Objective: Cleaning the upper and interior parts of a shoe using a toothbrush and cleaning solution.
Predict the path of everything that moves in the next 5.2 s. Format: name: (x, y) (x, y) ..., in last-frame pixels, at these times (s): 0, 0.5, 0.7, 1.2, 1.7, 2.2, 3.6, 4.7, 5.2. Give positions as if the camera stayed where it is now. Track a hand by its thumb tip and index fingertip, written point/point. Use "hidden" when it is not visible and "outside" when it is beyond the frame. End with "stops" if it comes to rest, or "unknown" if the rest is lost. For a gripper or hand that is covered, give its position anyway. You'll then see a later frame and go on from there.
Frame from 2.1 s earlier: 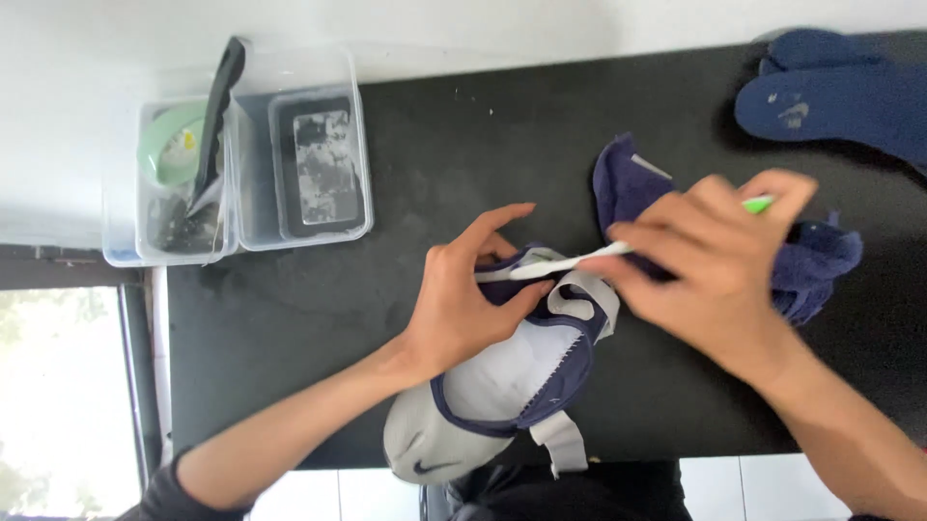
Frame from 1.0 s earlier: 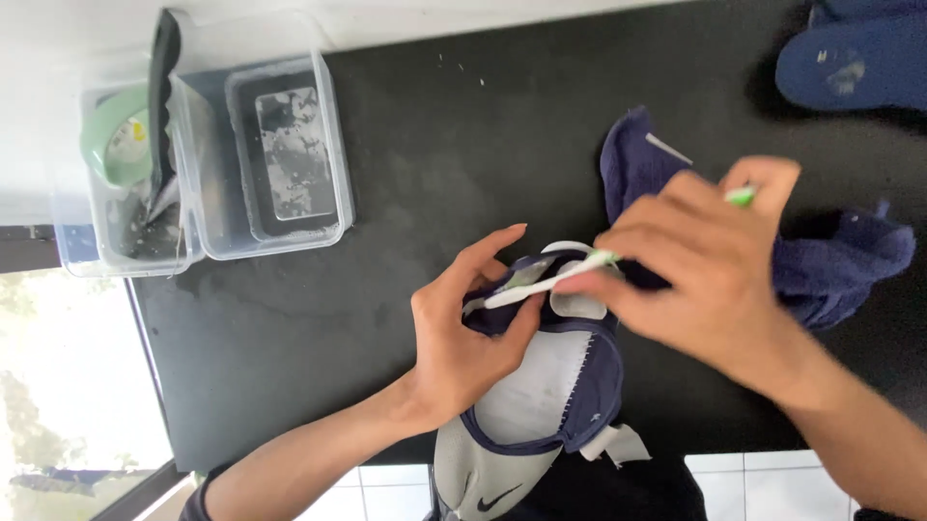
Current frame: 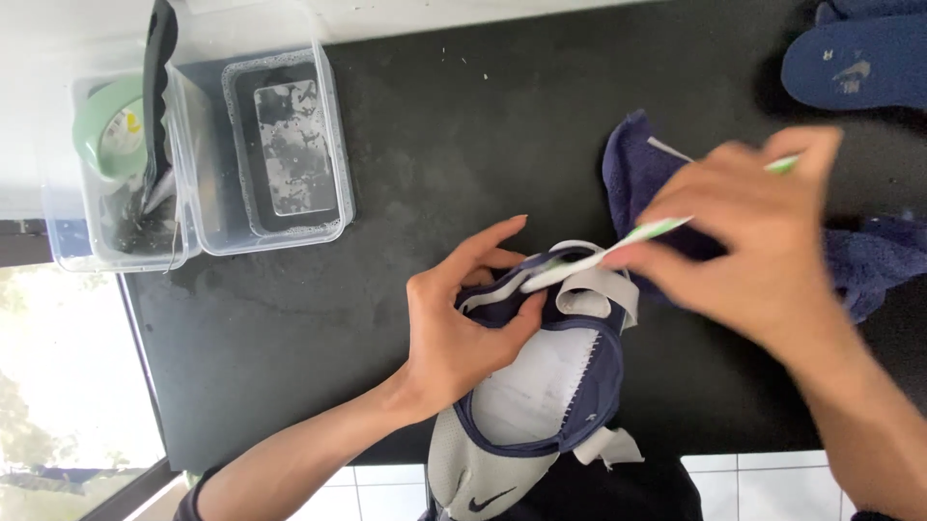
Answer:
grey and navy split-toe shoe: (533, 379) (534, 381) (523, 385) (522, 382) (510, 399) (497, 398) (428, 419) (442, 414) (444, 405)
white and green toothbrush: (659, 227) (673, 223) (671, 223) (637, 226) (660, 224) (637, 240) (487, 330) hidden (451, 324)
left hand: (538, 292)/(525, 223) (545, 294)/(536, 206) (539, 300)/(534, 214) (539, 299)/(539, 257) (561, 295)/(542, 270) (545, 290)/(534, 274) (494, 348)/(510, 335) (498, 331)/(466, 329) (506, 289)/(484, 298)
right hand: (593, 252)/(648, 238) (610, 248)/(665, 228) (601, 256)/(654, 237) (579, 246)/(634, 223) (578, 246)/(647, 229) (572, 247)/(638, 240) (551, 392)/(600, 408) (526, 320)/(586, 406) (493, 342)/(562, 400)

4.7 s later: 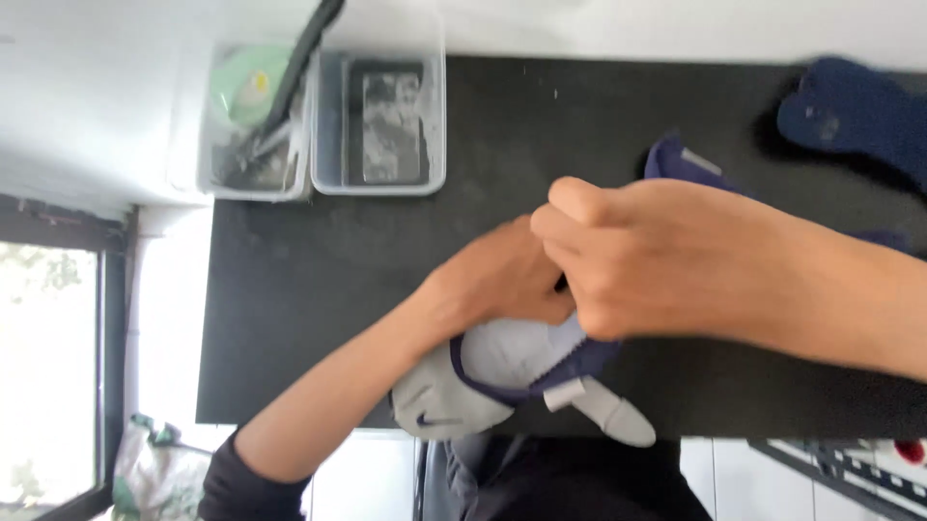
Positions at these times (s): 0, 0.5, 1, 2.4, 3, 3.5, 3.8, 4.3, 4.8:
grey and navy split-toe shoe: (507, 355) (496, 362) (507, 364) (494, 368) (502, 340) (534, 330) (548, 313) (576, 313) (556, 311)
white and green toothbrush: hidden (558, 238) hidden hidden hidden (824, 146) (690, 187) (826, 159) (696, 124)
purple-blue towel: (695, 168) (695, 168) (695, 168) (695, 168) (695, 168) (695, 168) (695, 168) (695, 168) (792, 241)
left hand: (563, 282)/(540, 272) (561, 258)/(541, 264) (603, 277)/(620, 226) (601, 249)/(633, 224) (577, 270)/(613, 246) (606, 255)/(580, 223) (605, 243)/(585, 209) (606, 227)/(593, 243) (587, 236)/(601, 181)
right hand: (625, 232)/(679, 297) (596, 251)/(652, 302) (553, 199)/(569, 183) (577, 222)/(623, 271) (591, 271)/(641, 293) (774, 167)/(830, 112) (691, 198)/(685, 206) (757, 163)/(777, 183) (671, 158)/(686, 144)

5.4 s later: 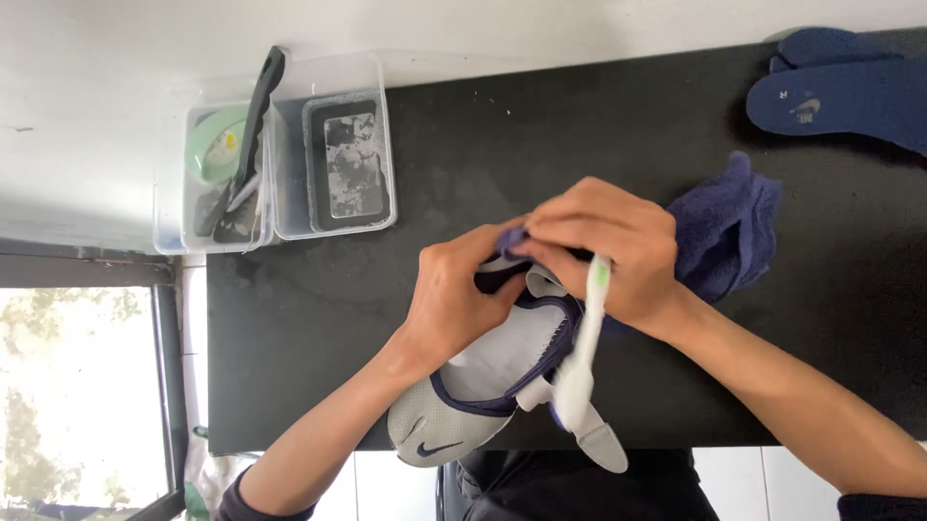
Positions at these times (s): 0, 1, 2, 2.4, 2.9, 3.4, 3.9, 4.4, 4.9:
grey and navy split-toe shoe: (490, 355) (493, 356) (515, 328) (510, 330) (506, 329) (507, 332) (509, 309) (521, 326) (504, 331)
white and green toothbrush: (594, 304) (560, 253) (578, 243) (751, 204) (679, 246) (737, 230) (672, 247) (589, 239) (568, 295)
purple-blue towel: (710, 243) (723, 239) (743, 236) (681, 191) (736, 187) stops
left hand: (526, 275)/(529, 220) (533, 271)/(536, 199) (520, 249)/(529, 208) (520, 248)/(528, 217) (517, 251)/(519, 215) (494, 256)/(523, 223) (483, 234)/(513, 206) (511, 261)/(527, 207) (515, 262)/(522, 229)
right hand: (517, 230)/(526, 235) (572, 255)/(567, 258) (575, 222)/(583, 205) (752, 109)/(771, 115) (626, 197)/(621, 201) (650, 256)/(636, 247) (656, 271)/(706, 280) (562, 244)/(562, 237) (531, 288)/(547, 272)

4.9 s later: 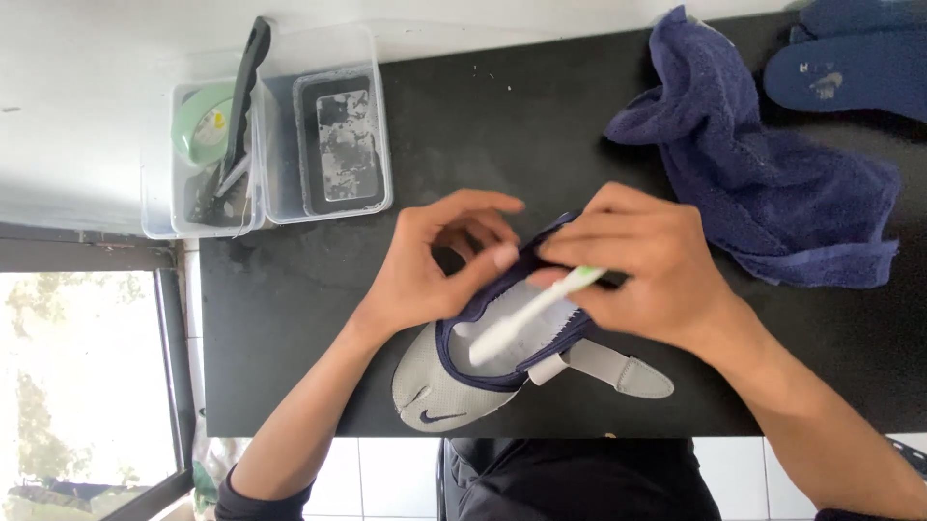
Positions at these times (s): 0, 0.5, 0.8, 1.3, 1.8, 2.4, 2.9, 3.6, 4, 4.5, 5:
grey and navy split-toe shoe: (500, 321) (485, 338) (494, 315) (504, 300) (515, 303) (523, 306) (527, 302) (526, 313) (544, 303) (540, 310) (554, 314)
white and green toothbrush: (568, 284) (535, 337) (568, 337) (594, 289) (602, 216) (586, 201) (614, 187) (569, 216) (740, 129) (613, 194) (656, 160)
left hand: (512, 248)/(520, 214) (510, 238)/(524, 224) (506, 244)/(490, 226) (524, 272)/(515, 240) (522, 265)/(514, 229) (519, 252)/(516, 192) (528, 258)/(523, 206) (527, 255)/(527, 226) (525, 254)/(535, 204) (528, 247)/(500, 273) (534, 256)/(502, 281)
right hand: (528, 276)/(546, 259) (510, 284)/(497, 273) (520, 245)/(528, 265) (544, 333)/(544, 224) (544, 238)/(597, 203) (511, 233)/(586, 202) (532, 222)/(612, 193) (512, 241)/(583, 210) (667, 129)/(727, 133) (544, 216)/(624, 187) (564, 220)/(636, 183)

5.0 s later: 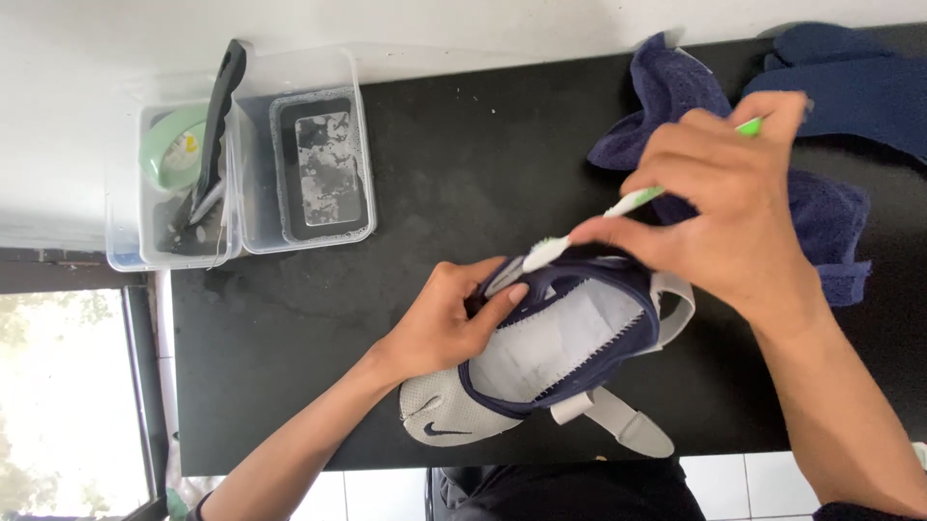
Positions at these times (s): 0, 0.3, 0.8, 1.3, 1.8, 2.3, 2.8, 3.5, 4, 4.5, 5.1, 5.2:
grey and navy split-toe shoe: (543, 347) (540, 345) (540, 338) (538, 344) (510, 349) (495, 355) (504, 364) (518, 308) (506, 279) stops
white and green toothbrush: (640, 195) (699, 170) (725, 139) (665, 179) (555, 327) (527, 341) (534, 369) (868, 163) (594, 223) (577, 221) (579, 200) (576, 199)
purple-blue towel: (684, 109) (684, 109) (684, 109) (684, 109) (621, 208) (567, 209) (579, 208) (699, 165) (722, 139) stops
left hand: (521, 288)/(490, 314) (518, 287)/(533, 283) (518, 278)/(518, 296) (504, 272)/(503, 295) (502, 275)/(519, 227) (481, 311)/(506, 276) (505, 314)/(495, 305) (480, 284)/(492, 190) (465, 244)/(476, 202) (445, 256)/(487, 234) (453, 341)/(493, 271) (479, 389)/(505, 282)
right hand: (551, 254)/(621, 217) (601, 191)/(681, 177) (643, 164)/(715, 160) (658, 164)/(639, 143) (536, 263)/(520, 294) (495, 278)/(490, 290) (492, 299)/(498, 311) (753, 103)/(749, 104) (558, 250)/(590, 131) (592, 254)/(591, 101) (574, 263)/(576, 122) (571, 262)/(576, 120)

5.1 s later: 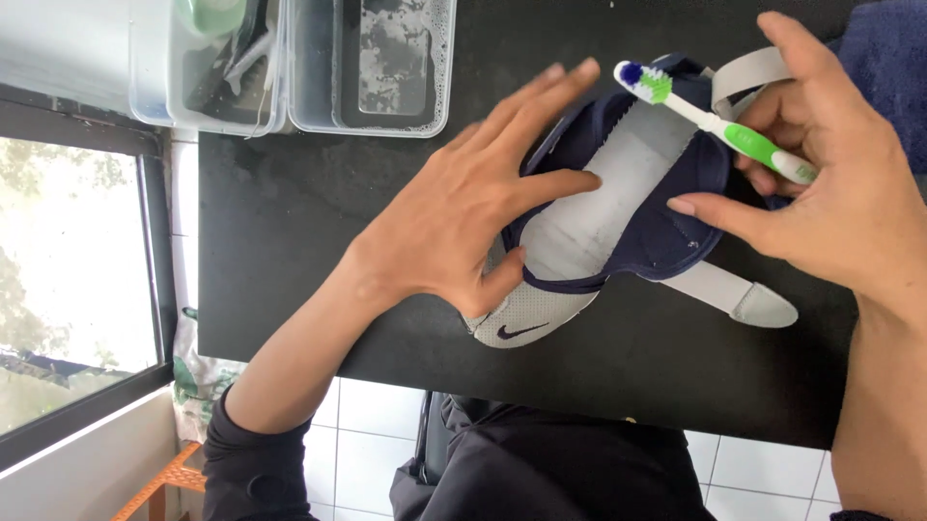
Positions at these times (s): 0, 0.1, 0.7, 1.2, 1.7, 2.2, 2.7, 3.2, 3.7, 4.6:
grey and navy split-toe shoe: (597, 205) (603, 203) (633, 193) (599, 196) (602, 200) (602, 205) (600, 205) (635, 214) (599, 199) (685, 206)
white and green toothbrush: (720, 127) (716, 126) (740, 107) (706, 153) (661, 159) (663, 160) (742, 125) (781, 85) (743, 129) outside
left hand: (531, 267)/(594, 195) (555, 326)/(605, 212) (571, 357)/(571, 254) (584, 199)/(545, 240) (580, 184)/(541, 238) (582, 183)/(547, 238) (570, 160)/(557, 235) (638, 271)/(575, 257) (632, 331)/(614, 239) (620, 197)/(640, 121)
right hand: (683, 206)/(759, 17) (679, 204)/(757, 14) (712, 133)/(725, 83) (660, 240)/(705, 75) (643, 239)/(666, 99) (646, 238)/(662, 117) (731, 132)/(734, 101) (727, 118)/(752, 80) (701, 153)/(712, 110) (819, 138)/(831, 102)

